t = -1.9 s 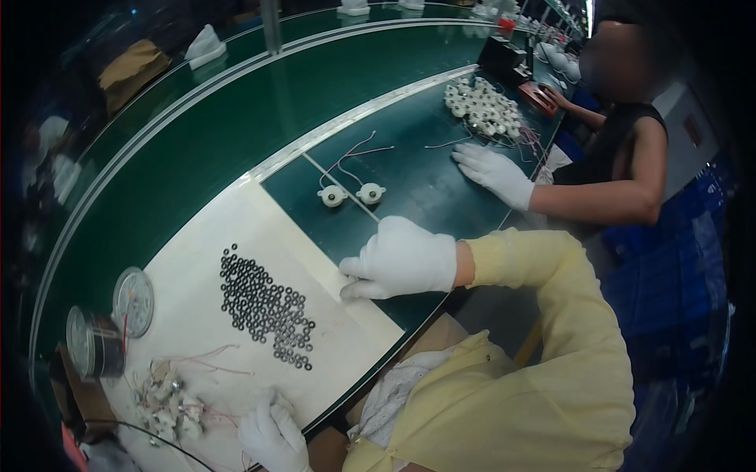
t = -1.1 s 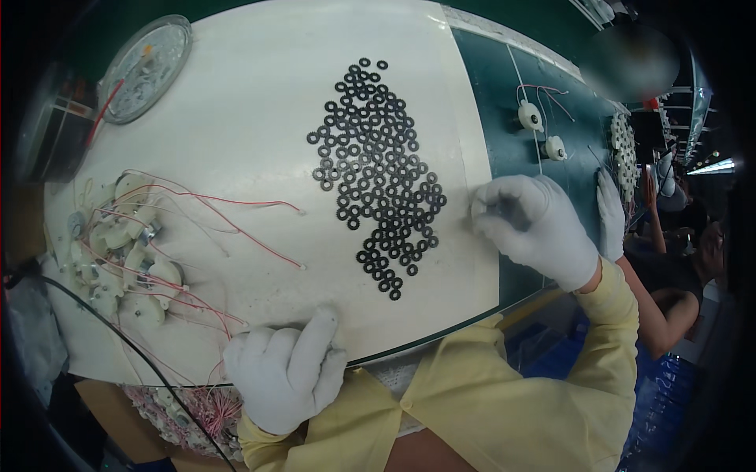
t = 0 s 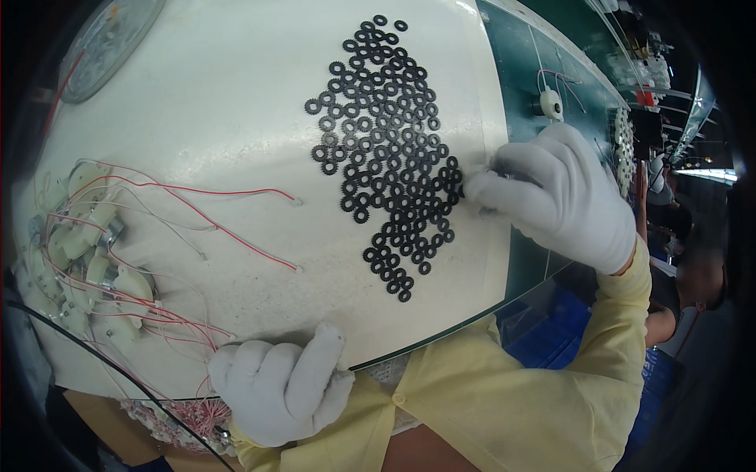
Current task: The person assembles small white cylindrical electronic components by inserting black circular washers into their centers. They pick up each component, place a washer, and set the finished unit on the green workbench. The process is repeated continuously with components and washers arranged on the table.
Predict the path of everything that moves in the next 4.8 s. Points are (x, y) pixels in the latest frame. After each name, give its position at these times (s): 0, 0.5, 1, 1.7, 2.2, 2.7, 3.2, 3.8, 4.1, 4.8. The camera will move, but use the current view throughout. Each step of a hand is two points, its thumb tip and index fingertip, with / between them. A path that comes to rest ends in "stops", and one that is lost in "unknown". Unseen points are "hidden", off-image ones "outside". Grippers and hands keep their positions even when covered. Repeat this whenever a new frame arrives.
white wired motor: (487, 189) (505, 191) (519, 192) (541, 190) (554, 132) (523, 75) (570, 90) stops
white wired motor: (574, 142) (574, 142) (574, 142) (574, 142) (567, 121) hidden hidden hidden (563, 69) (563, 69)
white wired motor: hidden hidden (306, 343) (296, 331) (309, 333) (313, 330) (279, 376) (624, 174) (594, 289) (589, 227)
black toothed washer: hidden hidden hidden (564, 193) (567, 134) hidden hidden hidden hidden (595, 98)
left hand: (332, 367)/(330, 328) (318, 356)/(315, 318) (287, 348)/(285, 313) (275, 333)/(276, 303) (298, 331)/(300, 307) (304, 331)/(306, 308) (274, 382)/(237, 332) (513, 339)/(582, 291) (76, 130)/(69, 152) (96, 147)/(80, 142)
right hand: (507, 195)/(478, 186) (508, 218)/(490, 200) (535, 200)/(525, 180) (541, 203)/(564, 188) (545, 160)/(574, 123) (502, 76)/(516, 52) (622, 79)/(671, 53) (655, 127)/(599, 133) (633, 266)/(544, 264) (600, 173)/(555, 218)

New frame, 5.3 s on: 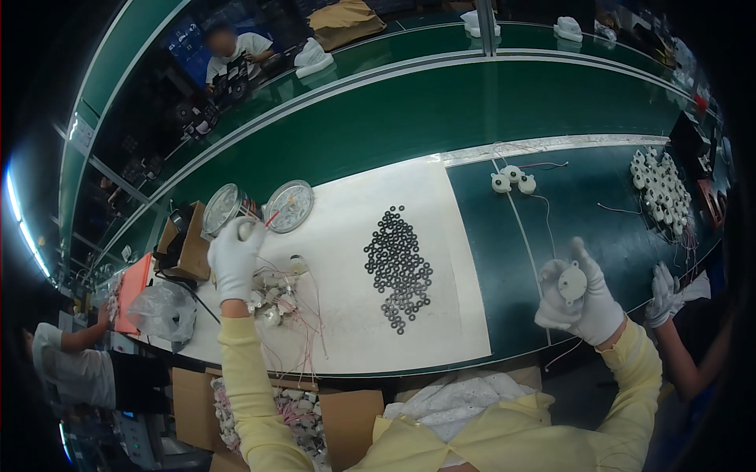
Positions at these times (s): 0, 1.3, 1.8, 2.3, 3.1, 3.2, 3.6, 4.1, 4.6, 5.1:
white wired motor: (572, 283) (513, 301) (492, 297) (490, 295) (480, 285) (479, 283) (457, 278) (466, 288) (465, 277) (418, 263)
white wired motor: (246, 231) (328, 334) (340, 337) hidden hidden hidden hidden hidden hidden (328, 339)
left hand: (259, 224)/(248, 220) (341, 329)/(329, 313) (349, 331)/(345, 319) (333, 318)/(331, 310) (326, 316)/(321, 311) (328, 313)/(324, 311) (331, 327)/(327, 317) (340, 323)/(334, 321) (335, 328)/(331, 321) (326, 336)/(325, 326)
right hand: (578, 234)/(544, 282) (507, 310)/(501, 296) (487, 308)/(495, 290) (487, 305)/(494, 288) (484, 295)/(490, 281) (484, 293)/(491, 279) (467, 286)/(470, 272) (477, 295)/(478, 278) (481, 282)/(485, 267) (457, 280)/(447, 261)

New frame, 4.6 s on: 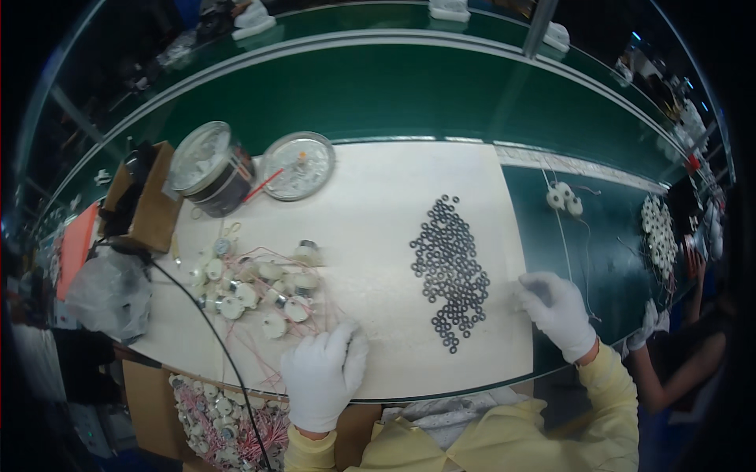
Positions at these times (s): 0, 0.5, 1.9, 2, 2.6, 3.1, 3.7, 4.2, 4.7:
white wired motor: (523, 295) (503, 283) (532, 295) (534, 297) (529, 301) (566, 223) stops
white wired motor: hidden (355, 349) (354, 346) (354, 345) (353, 347) (354, 347) (443, 352) (523, 348) (515, 314)
black toothed washer: hidden hidden (520, 296) (523, 299) (519, 302) (566, 222) stops
left hand: (356, 338)/(351, 329) (351, 352)/(342, 335) (348, 346)/(343, 328) (349, 347)/(344, 327) (347, 347)/(343, 329) (348, 347)/(343, 329) (446, 394)/(447, 357) (308, 243)/(292, 219) (390, 338)/(392, 318)
right hand: (522, 296)/(524, 280) (507, 294)/(503, 273) (532, 307)/(531, 286) (537, 307)/(534, 288) (526, 317)/(529, 294) (565, 249)/(565, 232) (465, 426)/(457, 350) (538, 349)/(529, 319) (527, 308)/(519, 278)

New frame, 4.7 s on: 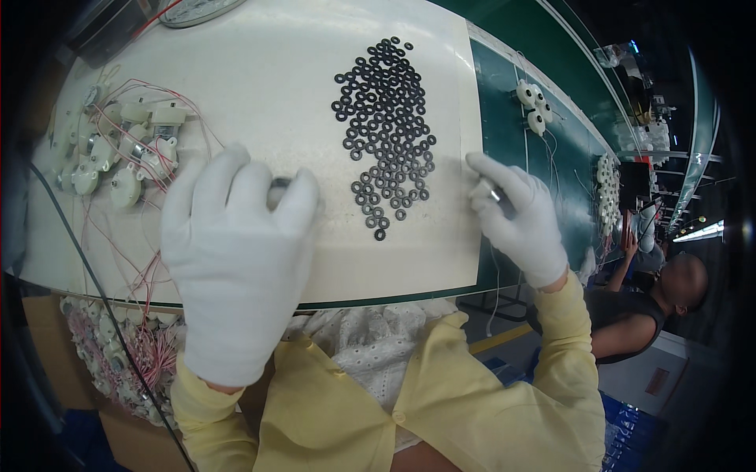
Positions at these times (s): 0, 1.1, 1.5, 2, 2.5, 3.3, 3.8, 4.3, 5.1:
white wired motor: (487, 194) (447, 209) (448, 221) (426, 210) (526, 120) stops
white wired motor: (281, 192) (305, 246) (308, 248) (303, 249) (308, 251) (424, 235) (481, 228) (506, 194) (428, 198)
white wired motor: (169, 119) (169, 119) (169, 119) (169, 119) (169, 119) (169, 119) (218, 147) (273, 179) (274, 226)
left hand: (289, 210)/(293, 179) (318, 266)/(313, 212) (310, 264)/(311, 214) (314, 246)/(310, 204) (312, 252)/(312, 210) (477, 283)/(490, 252) (246, 149)/(231, 126) (288, 198)/(288, 174) (302, 244)/(308, 184)
right hand: (476, 202)/(472, 161) (438, 212)/(449, 195) (425, 221)/(451, 205) (419, 209)/(435, 199) (507, 172)/(509, 165) (485, 230)/(415, 271) (446, 233)/(463, 200) (497, 198)/(501, 175) (440, 210)/(433, 182)

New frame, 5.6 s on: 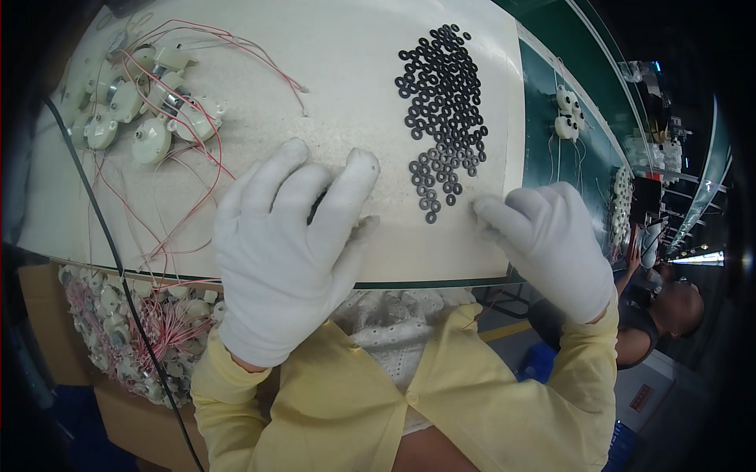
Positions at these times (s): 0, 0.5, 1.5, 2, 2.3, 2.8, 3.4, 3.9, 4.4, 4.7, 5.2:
white wired motor: (487, 215) (491, 216) (561, 150) stops
white wired motor: (319, 203) hidden hidden (543, 268) (515, 226) (506, 213) (496, 198) (498, 197) (497, 199) (501, 205) (495, 207)
white wired motor: (197, 119) (197, 119) (197, 119) (196, 123) (195, 126) (205, 153) (216, 183) stops
bunch of white wired motors: (132, 100) (132, 100) (132, 100) (132, 100) (132, 100) (132, 100) (148, 114) (144, 97) (176, 119) (188, 116) (181, 114)
black toothed washer: hidden (481, 211) (563, 149) stops
left hand: (340, 224)/(363, 160) (339, 219)/(363, 153) (387, 276)/(403, 249) (289, 91)/(281, 41) (223, 141)/(202, 106) (322, 178)/(332, 135) (184, 44)/outside (145, 41)/(142, 22) (99, 83)/(99, 66) (165, 99)/(152, 49) (200, 177)/(184, 168)
right hand: (496, 226)/(484, 208) (491, 215)/(488, 195) (538, 220)/(557, 185) (539, 235)/(514, 237) (503, 217)/(510, 227) (506, 210)/(516, 214) (486, 192)/(504, 184) (486, 195)/(499, 182) (484, 200)/(498, 182) (483, 208)/(500, 185) (488, 217)/(497, 180)

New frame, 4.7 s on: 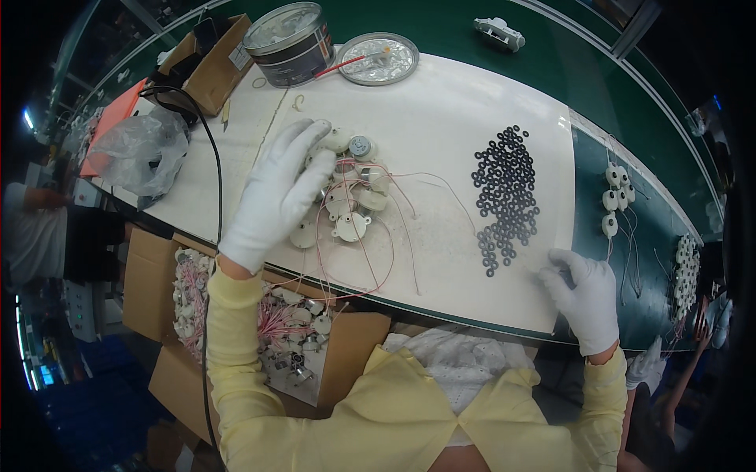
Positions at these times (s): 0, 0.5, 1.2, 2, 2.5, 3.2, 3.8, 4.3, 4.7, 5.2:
white wired motor: (555, 274) (545, 269) (520, 257) (523, 286) (540, 280) (595, 263) (619, 242) (627, 219) stops
white wired motor: (350, 227) (350, 227) (363, 234) (392, 247) (387, 251) (380, 255) (378, 263) (380, 274) (490, 350) (593, 294)
black toothed washer: hidden hidden hidden (514, 281) (531, 284) hidden hidden (629, 215) stops
left hand: (327, 163)/(316, 126) (341, 218)/(334, 208) (349, 240)/(347, 212) (389, 262)/(409, 239) (396, 259)/(408, 229) (389, 258)/(390, 221) (389, 263)/(392, 236) (392, 273)/(391, 248) (479, 352)/(494, 303) (370, 205)/(369, 185)
right hand: (541, 276)/(556, 257) (540, 281)/(546, 249) (530, 271)/(526, 241) (522, 306)/(534, 290) (549, 274)/(551, 256) (583, 266)/(595, 247) (609, 249)/(618, 229) (627, 237)/(634, 215) (460, 364)/(476, 344) (603, 306)/(579, 256)

